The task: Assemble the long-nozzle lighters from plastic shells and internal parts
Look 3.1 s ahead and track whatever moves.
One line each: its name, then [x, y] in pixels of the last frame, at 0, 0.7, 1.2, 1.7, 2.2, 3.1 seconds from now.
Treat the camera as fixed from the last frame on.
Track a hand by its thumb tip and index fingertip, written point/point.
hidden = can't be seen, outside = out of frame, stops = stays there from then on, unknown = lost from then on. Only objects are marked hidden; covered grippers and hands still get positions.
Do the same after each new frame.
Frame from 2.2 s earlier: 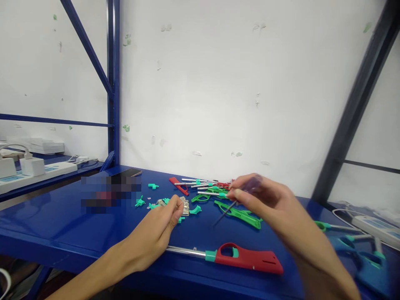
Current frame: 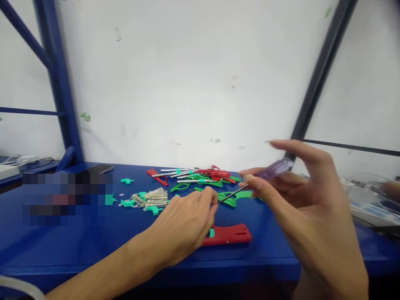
small screwdriver with translucent purple handle: [254, 181] [263, 196] [263, 200] [258, 201] [273, 190] [277, 185]
left hand: [212, 206]/[212, 212] [244, 222]/[247, 226] [243, 225]/[247, 229] [242, 224]/[247, 230] [244, 211]/[250, 214] [241, 205]/[253, 203]
right hand: [247, 176]/[261, 149] [262, 185]/[246, 174] [263, 189]/[247, 181] [258, 188]/[240, 181] [278, 172]/[267, 170] [291, 166]/[280, 166]

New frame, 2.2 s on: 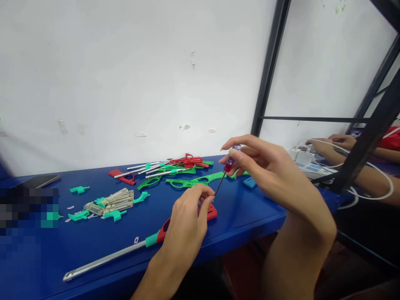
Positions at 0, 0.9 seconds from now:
left hand: [209, 195]/[215, 196] [204, 191]/[215, 186]
right hand: [228, 151]/[221, 152] [238, 144]/[231, 145]

